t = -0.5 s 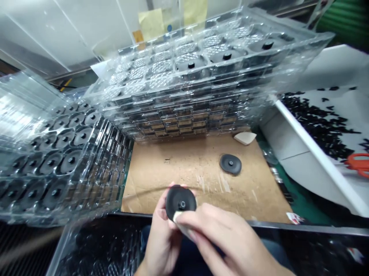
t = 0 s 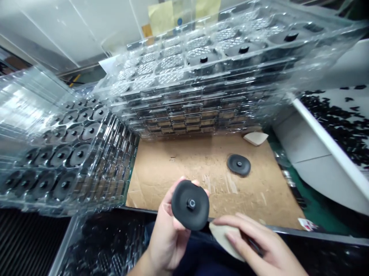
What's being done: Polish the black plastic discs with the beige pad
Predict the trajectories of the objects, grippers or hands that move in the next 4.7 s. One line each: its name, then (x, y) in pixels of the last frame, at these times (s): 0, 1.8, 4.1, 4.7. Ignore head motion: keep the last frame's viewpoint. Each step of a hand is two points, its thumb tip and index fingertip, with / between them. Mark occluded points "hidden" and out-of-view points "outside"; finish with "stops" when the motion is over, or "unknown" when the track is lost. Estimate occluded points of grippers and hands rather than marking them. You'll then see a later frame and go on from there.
black oval plastic disc: (190, 205) (192, 215) (188, 223) (178, 221)
beige wedge polishing pad: (227, 238) (185, 181) hidden (194, 191)
left hand: (192, 218)/(183, 181) (193, 213)/(194, 199) (174, 222)/(187, 198) (154, 215)/(180, 197)
right hand: (229, 232)/(218, 227) (202, 189)/(187, 188) (193, 203)/(180, 200) (198, 189)/(191, 186)

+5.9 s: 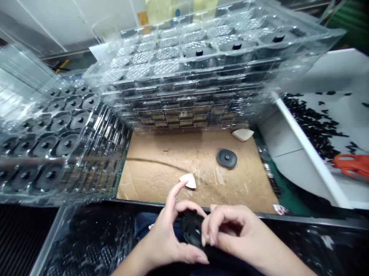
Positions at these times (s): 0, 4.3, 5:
black oval plastic disc: (194, 229) (168, 197) (143, 178)
beige wedge polishing pad: (189, 181) (189, 181) (180, 177)
left hand: (207, 270)/(184, 182) (157, 210)/(166, 184) (136, 184)/(140, 171)

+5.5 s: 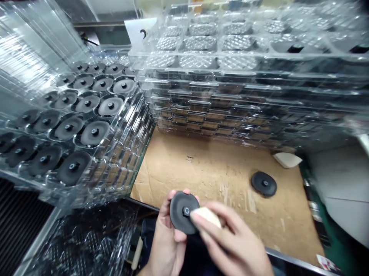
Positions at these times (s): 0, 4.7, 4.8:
black oval plastic disc: (185, 212) (246, 241) (235, 239)
beige wedge polishing pad: (207, 219) (320, 272) outside
left hand: (183, 232)/(173, 195) (243, 250)/(228, 208) (241, 243)/(226, 209)
right hand: (209, 233)/(192, 220) (312, 275)/(301, 244) outside/(242, 261)

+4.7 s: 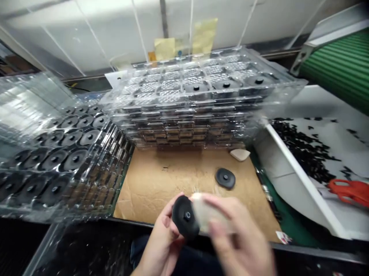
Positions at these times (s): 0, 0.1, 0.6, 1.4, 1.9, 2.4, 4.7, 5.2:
black oval plastic disc: (186, 216) (180, 217) (181, 218) (181, 220) (183, 211) (189, 226) (178, 216) (188, 234)
beige wedge polishing pad: (209, 215) (184, 239) (190, 209) (203, 226) (179, 229) (213, 227) (181, 236) (192, 209)
right hand: (218, 224)/(207, 204) (187, 234)/(171, 224) (200, 231)/(184, 223) (203, 215)/(194, 207) (192, 231)/(174, 219) (221, 232)/(203, 217) (189, 229)/(172, 219) (203, 232)/(185, 222)

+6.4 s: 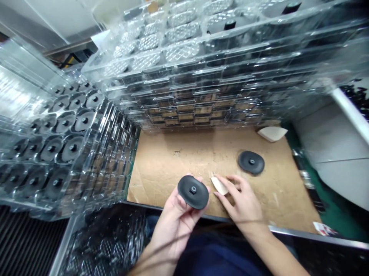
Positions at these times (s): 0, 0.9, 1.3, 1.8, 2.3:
black oval plastic disc: (193, 192) (192, 201) (198, 226) (204, 220) (201, 214)
beige wedge polishing pad: (219, 185) (221, 191) (187, 197) (222, 242) (211, 250)
left hand: (185, 195)/(190, 180) (188, 208)/(187, 184) (208, 224)/(201, 193) (212, 234)/(197, 189) (205, 220)/(193, 188)
right hand: (220, 191)/(217, 178) (222, 188)/(213, 180) (212, 227)/(191, 216) (237, 250)/(210, 239) (217, 259)/(199, 257)

